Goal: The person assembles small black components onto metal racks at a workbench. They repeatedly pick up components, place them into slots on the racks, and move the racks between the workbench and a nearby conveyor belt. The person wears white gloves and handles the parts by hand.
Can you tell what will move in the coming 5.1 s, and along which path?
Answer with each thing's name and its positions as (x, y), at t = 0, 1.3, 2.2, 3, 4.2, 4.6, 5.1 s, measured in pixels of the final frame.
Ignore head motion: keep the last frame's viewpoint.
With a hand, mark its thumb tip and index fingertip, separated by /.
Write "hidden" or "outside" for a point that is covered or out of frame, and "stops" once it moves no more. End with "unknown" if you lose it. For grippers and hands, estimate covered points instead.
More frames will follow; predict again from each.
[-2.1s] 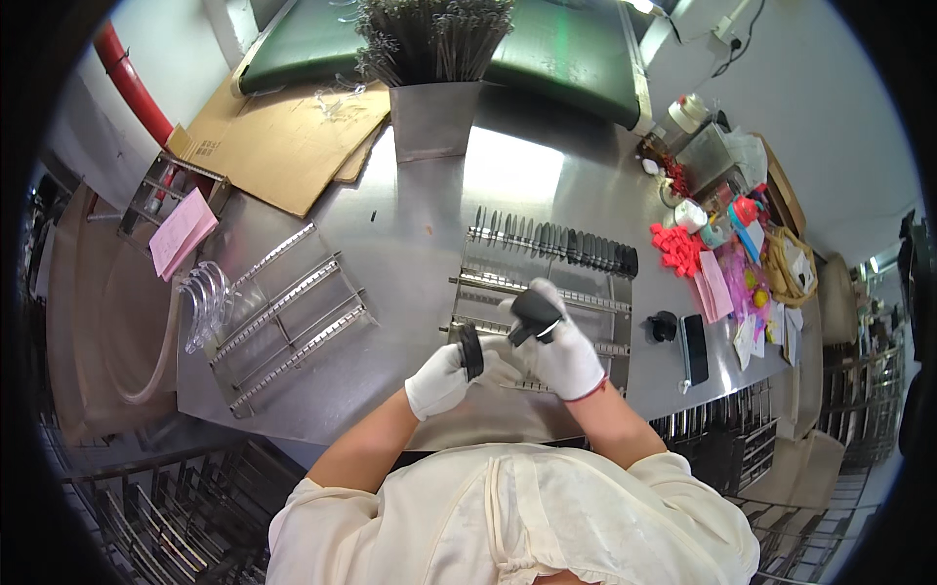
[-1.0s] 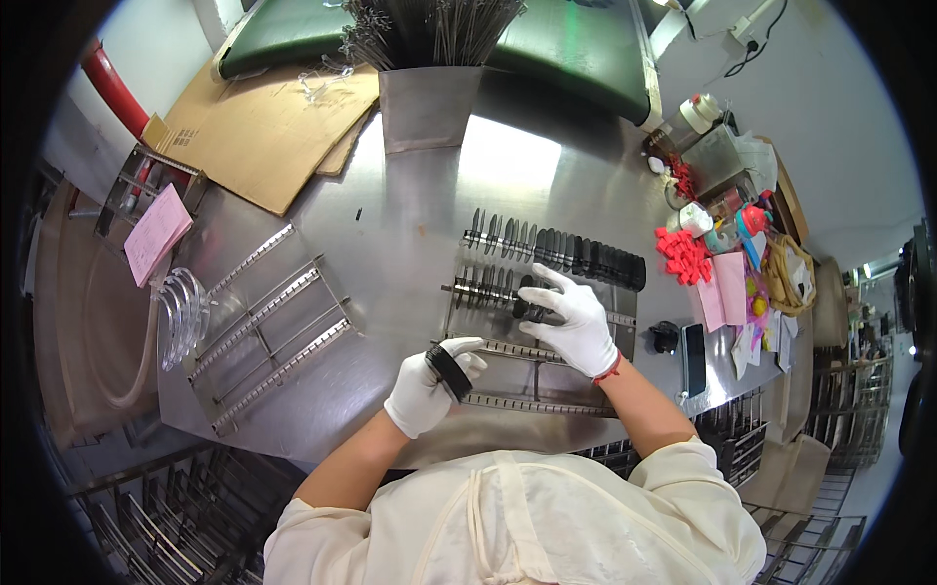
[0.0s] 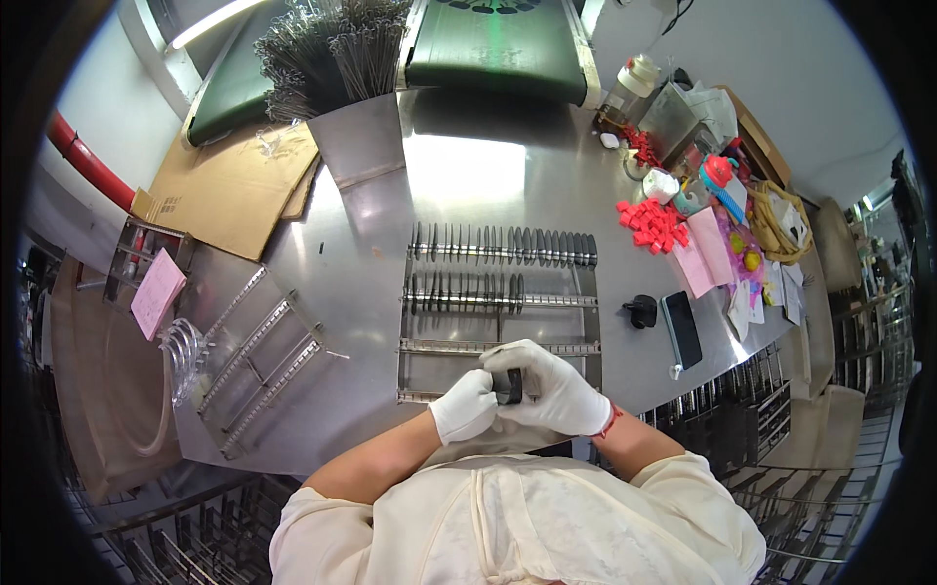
stack of black lenses: (508, 386) (538, 299) hidden hidden hidden hidden hidden
slotted metal rack with black lenses: (501, 317) (501, 317) (501, 317) (502, 304) (514, 347) (526, 368) (538, 378)
thin metal wire rod: hidden hidden hidden hidden hidden (357, 342) (341, 298)
left hand: (515, 395)/(527, 395) (506, 383)/(521, 370) (471, 357)/(488, 341) (274, 177)/(271, 184) (276, 311)/(291, 309) (297, 312)/(314, 319) (286, 261)/(303, 271)
right hand: (503, 411)/(490, 361) (536, 320)/(525, 301) (592, 317)/(595, 278) (527, 393)/(544, 384) (534, 440)/(550, 426) (547, 461)/(565, 445) (563, 470)/(582, 457)

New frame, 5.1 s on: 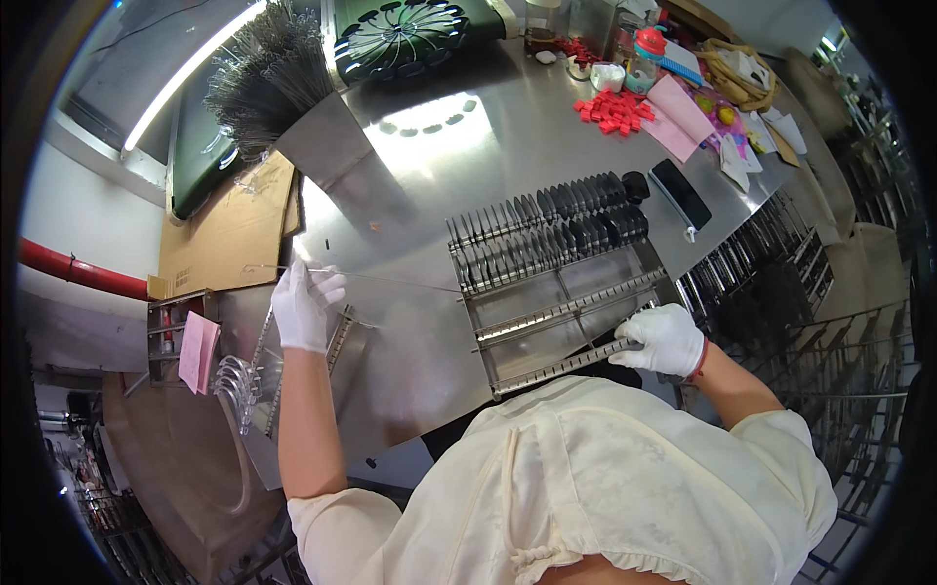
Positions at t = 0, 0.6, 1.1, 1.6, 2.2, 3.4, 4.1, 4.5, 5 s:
slotted metal rack with black lenses: (558, 281) (548, 253) (546, 244) (529, 238) (501, 234) (513, 228) (520, 209) stops
thin metal wire rod: (356, 276) (401, 272) (399, 252) hidden hidden hidden hidden hidden hidden
round spoked holder with black lenses: (401, 39) (401, 39) (401, 39) (401, 39) (401, 39) (493, 152) (502, 165) stops
clear plastic glasses frame: hidden hidden hidden hidden hidden (242, 183) (240, 185) (250, 190) (277, 429)
clear plastic molding runner: hidden hidden hidden hidden hidden (222, 168) (222, 168) (222, 168) (338, 396)
left hand: (297, 263)/(315, 266) (393, 268)/(407, 280) (369, 256)/(380, 258) (390, 246)/(401, 253) (406, 262)/(382, 248) (441, 252)/(426, 237) (384, 399)/(370, 387) (400, 400)/(376, 391) (289, 424)/(267, 407)
right hand: (614, 360)/(629, 343) (597, 329)/(612, 308) (583, 317)/(606, 302) (570, 314)/(588, 299) (559, 168)/(557, 162) (536, 158)/(541, 151) (265, 176)/(270, 169) (262, 170)/(271, 165) (275, 371)/(280, 371)

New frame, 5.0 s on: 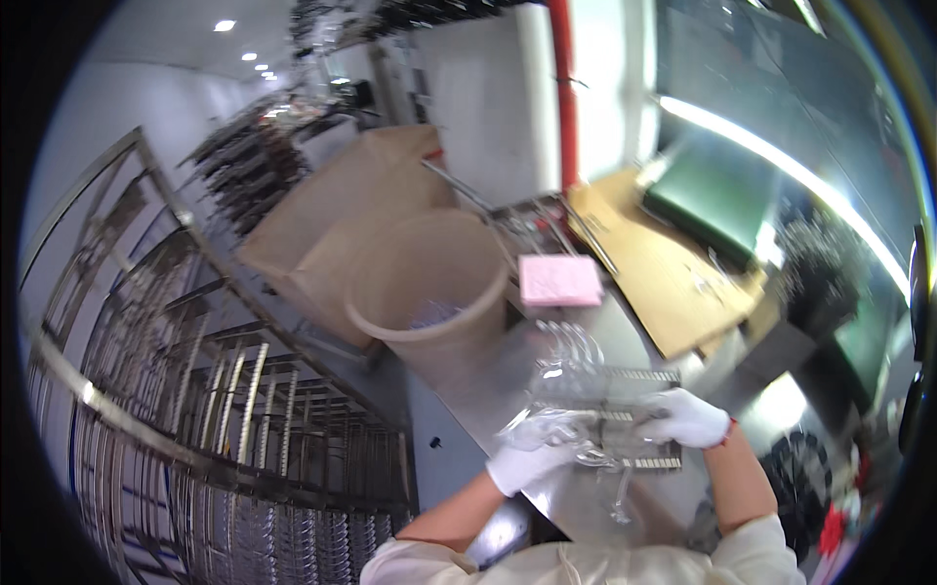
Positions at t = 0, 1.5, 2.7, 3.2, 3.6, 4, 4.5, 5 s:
clear plastic glasses frame: (621, 468) (642, 352) (615, 360) (615, 360) (615, 360) (615, 360) (615, 360) hidden
clear plastic glasses frame: hidden hidden (628, 285) (650, 371) (615, 361) (619, 361) (625, 361) hidden
clear plastic molding runner: (534, 427) (462, 271) hidden hidden hidden hidden hidden hidden
clear plastic molding runner: hidden hidden (605, 252) (570, 333) (561, 309) (581, 335) (487, 209) hidden
left hand: (581, 448)/(580, 412) (480, 276)/(504, 285) (597, 317)/(585, 287) (591, 340)/(593, 343) (562, 332)/(564, 335) (595, 352)/(598, 358) (506, 218)/(522, 219) (628, 385)/(637, 335)
right hand: (641, 425)/(634, 425) (631, 349)/(628, 363) (665, 295)/(655, 297) (638, 362)/(626, 364) (619, 365)/(630, 379) (624, 348)/(621, 359) (637, 356)/(637, 376) (696, 386)/(688, 388)

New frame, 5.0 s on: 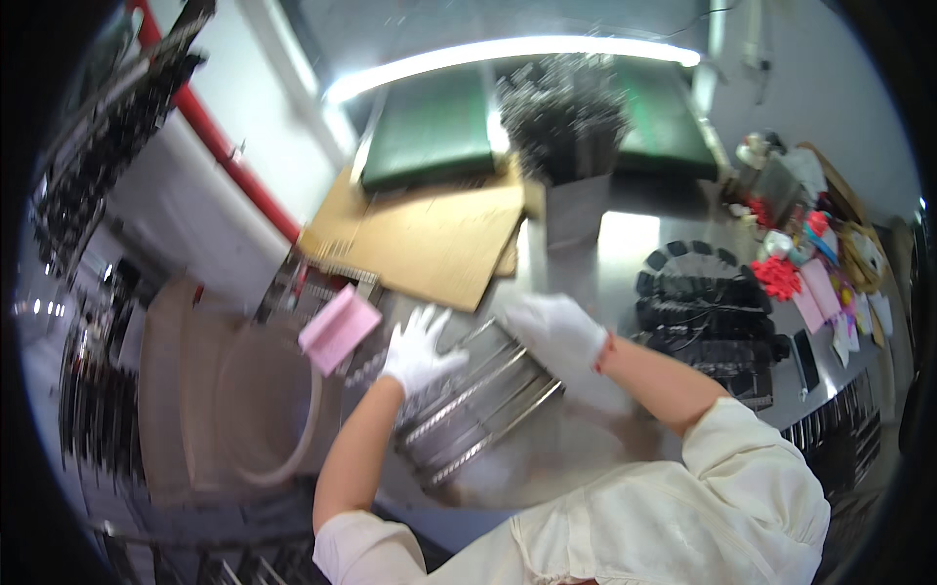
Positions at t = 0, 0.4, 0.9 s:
left hand: (463, 357)/(439, 310) (445, 334)/(425, 298) (655, 358)/(648, 301)
right hand: (512, 318)/(510, 322) (692, 421)/(677, 426) (750, 467)/(735, 470)

